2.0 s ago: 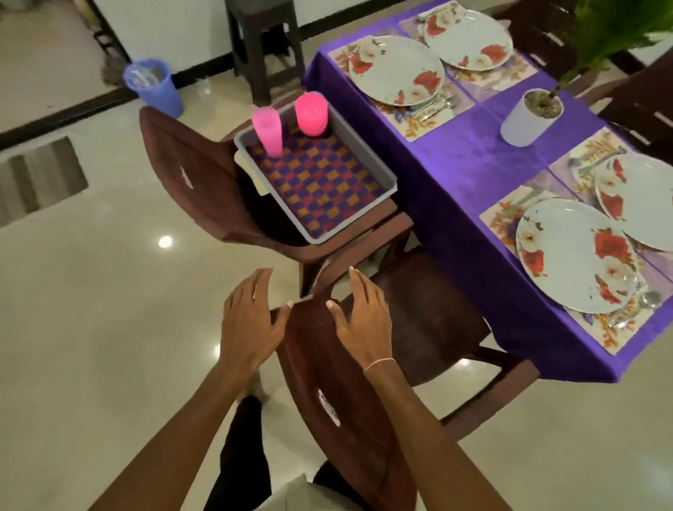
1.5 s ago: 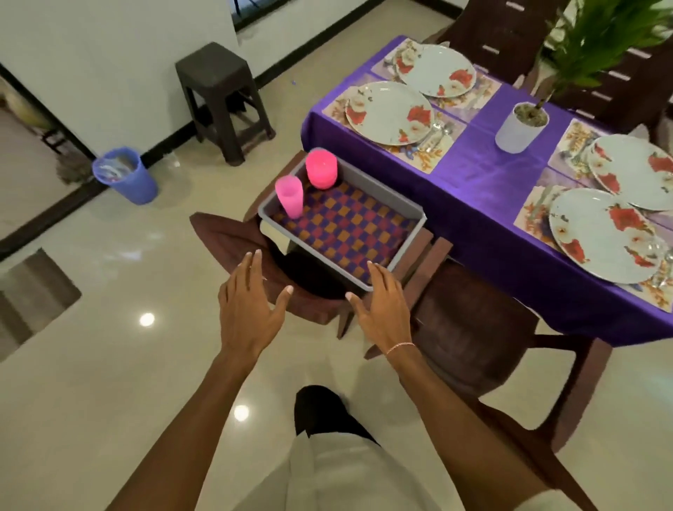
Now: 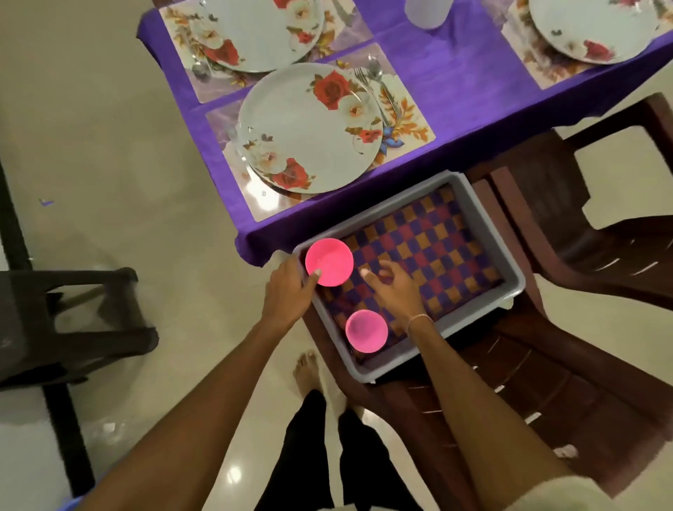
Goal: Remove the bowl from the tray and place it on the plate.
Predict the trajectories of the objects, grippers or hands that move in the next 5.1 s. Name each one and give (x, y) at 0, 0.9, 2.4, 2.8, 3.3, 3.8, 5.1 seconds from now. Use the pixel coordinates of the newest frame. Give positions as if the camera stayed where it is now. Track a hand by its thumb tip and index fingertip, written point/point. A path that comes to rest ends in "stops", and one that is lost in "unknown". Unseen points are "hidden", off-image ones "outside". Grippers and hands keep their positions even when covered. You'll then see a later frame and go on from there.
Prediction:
pink bowl stack (down to its last bowl): (329, 262) (352, 247) (167, 49) (205, 31) (213, 16) (194, 26) outside
pink plastic bowl: hidden hidden (311, 76) (328, 87) (329, 82) stops
left hand: (320, 267)/(303, 258) (329, 223)/(333, 234) outside/(189, 57) outside/(227, 46) outside/(233, 36) outside/(217, 41) outside
right hand: (362, 270)/(378, 264) (371, 257)/(364, 246) (310, 98)/(329, 85) (335, 102)/(349, 98) (262, 32)/(261, 40) (315, 90)/(336, 102) (245, 4)/outside

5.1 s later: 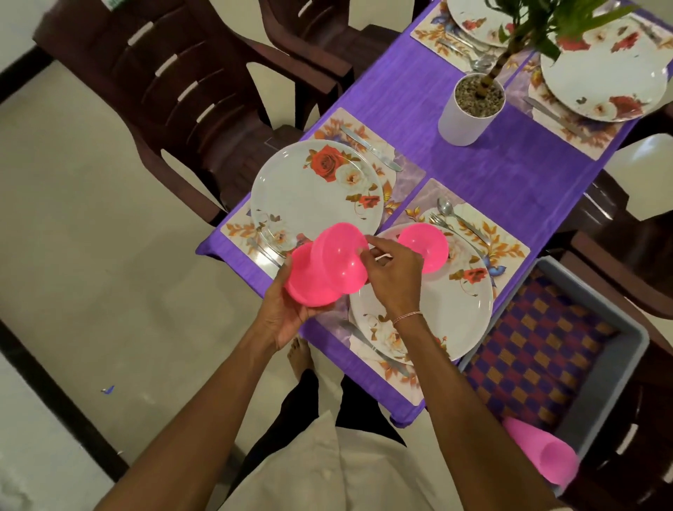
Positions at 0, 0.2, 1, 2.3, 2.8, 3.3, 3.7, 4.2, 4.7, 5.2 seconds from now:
pink bowl stack (down to its last bowl): (307, 280) (292, 278) (277, 286) (316, 273) (103, 207) outside outside outside outside outside
pink plastic bowl: (341, 257) (341, 226) (320, 240) stops
pink plastic bowl: hidden hidden hidden hidden (108, 193) outside outside outside outside outside
left hand: (304, 257)/(316, 249) (271, 260)/(291, 261) (249, 276)/(272, 271) (279, 252)/(310, 255) (74, 183)/(110, 182) outside outside outside outside outside
right hand: (364, 248)/(366, 235) (363, 233)/(365, 220) (340, 232)/(352, 224) (346, 251)/(349, 263) (148, 186)/(142, 175) outside outside outside outside outside

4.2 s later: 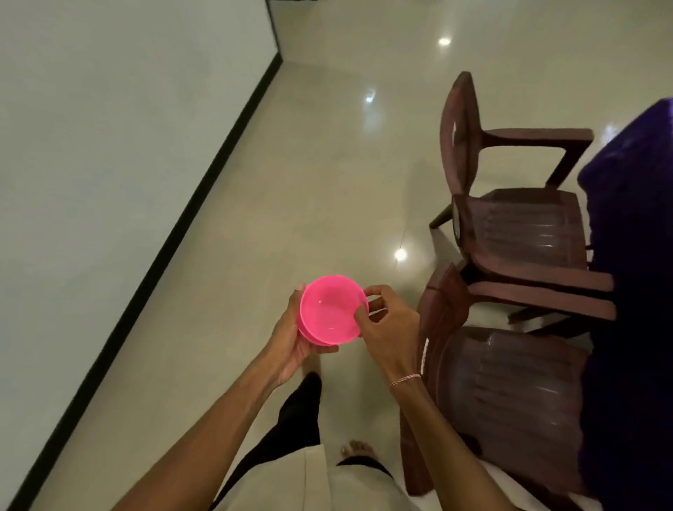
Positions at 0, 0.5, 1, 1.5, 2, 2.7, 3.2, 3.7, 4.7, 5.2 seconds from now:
pink bowl stack (down to its last bowl): (324, 319) (328, 177) (408, 51) outside outside outside outside outside outside outside
pink plastic bowl: (334, 309) (336, 162) (418, 34) outside outside outside outside outside stops
left hand: (303, 291)/(325, 298) (319, 147)/(338, 167) (408, 22)/(420, 45) outside outside outside outside outside outside outside
right hand: (359, 306)/(362, 294) (355, 170)/(364, 161) (433, 45)/(442, 37) outside outside outside outside outside outside outside

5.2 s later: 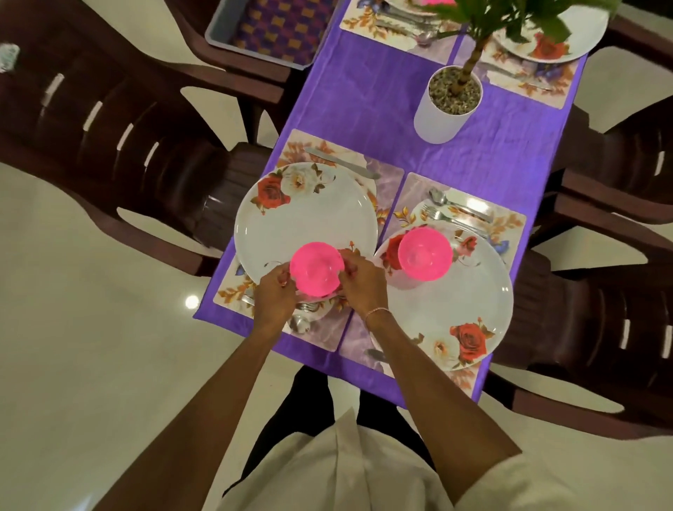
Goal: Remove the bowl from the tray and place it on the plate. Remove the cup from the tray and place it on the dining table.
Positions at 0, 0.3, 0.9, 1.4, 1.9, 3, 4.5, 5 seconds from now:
pink bowl stack (down to its last bowl): (317, 269) (300, 263) stops
pink plastic bowl: (425, 254) (425, 254) (404, 250) stops
left hand: (294, 279)/(294, 264) (284, 269)/(280, 257) (294, 274)/(287, 255) (287, 271)/(279, 264) (260, 269)/(238, 252) outside outside outside
right hand: (341, 272)/(334, 256) (328, 261)/(331, 252) (396, 268)/(412, 272) (392, 273)/(405, 282) (327, 267)/(350, 250) (45, 100)/(86, 79) outside outside

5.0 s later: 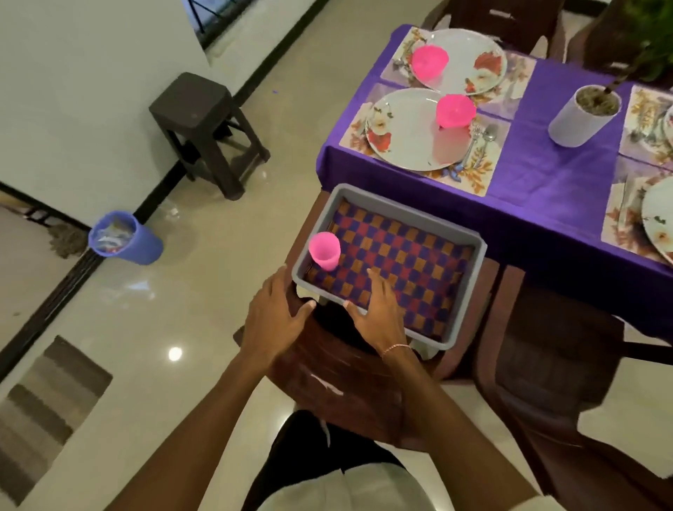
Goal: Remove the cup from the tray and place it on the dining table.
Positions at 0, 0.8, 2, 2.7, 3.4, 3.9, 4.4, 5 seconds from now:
stack of pink cups: (325, 251) (329, 251) (437, 278) (480, 269) (538, 229) (545, 213) (535, 223) (526, 223)
translucent pink cup: hidden hidden hidden (531, 230) (610, 185) (625, 148) (618, 144) (614, 145)
left hand: (315, 301)/(285, 267) (309, 223)/(322, 237) (477, 250)/(460, 242) (535, 239)/(517, 239) (600, 209)/(573, 187) (597, 190)/(564, 176) (583, 204)/(552, 188) (578, 185)/(556, 190)
right hand: (347, 301)/(371, 271) (316, 259)/(337, 235) (486, 258)/(481, 257) (567, 234)/(559, 229) (653, 184)/(652, 189) (618, 151)/(626, 155) (613, 148)/(625, 148) (591, 179)/(576, 189)

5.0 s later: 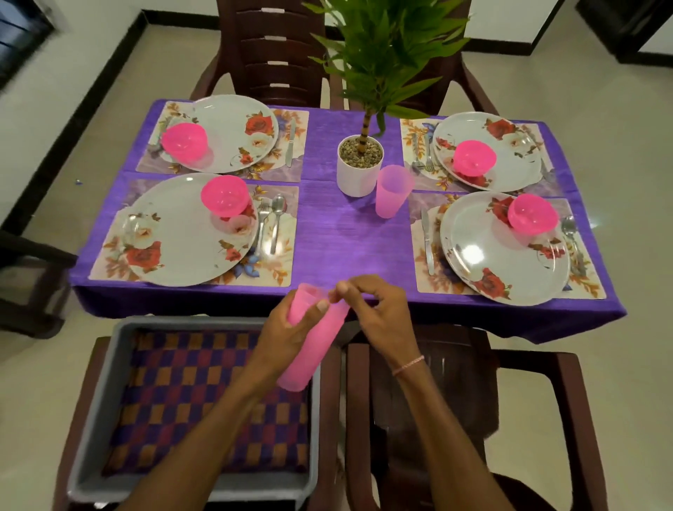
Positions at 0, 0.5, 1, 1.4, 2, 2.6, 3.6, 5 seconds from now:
stack of pink cups: (311, 337) outside outside outside outside (10, 106) (204, 128) (197, 16)
translucent pink cup: hidden hidden hidden outside outside (9, 41) (315, 158) (230, 5)
left hand: (325, 300)/(322, 294) outside/(1, 475) outside outside outside (17, 77)/(79, 97) (213, 118)/(242, 133) (200, 6)/(219, 33)
right hand: (343, 281)/(338, 292) outside/(19, 482) outside outside outside (48, 77)/(74, 87) (309, 177)/(312, 183) (210, 21)/(211, 19)

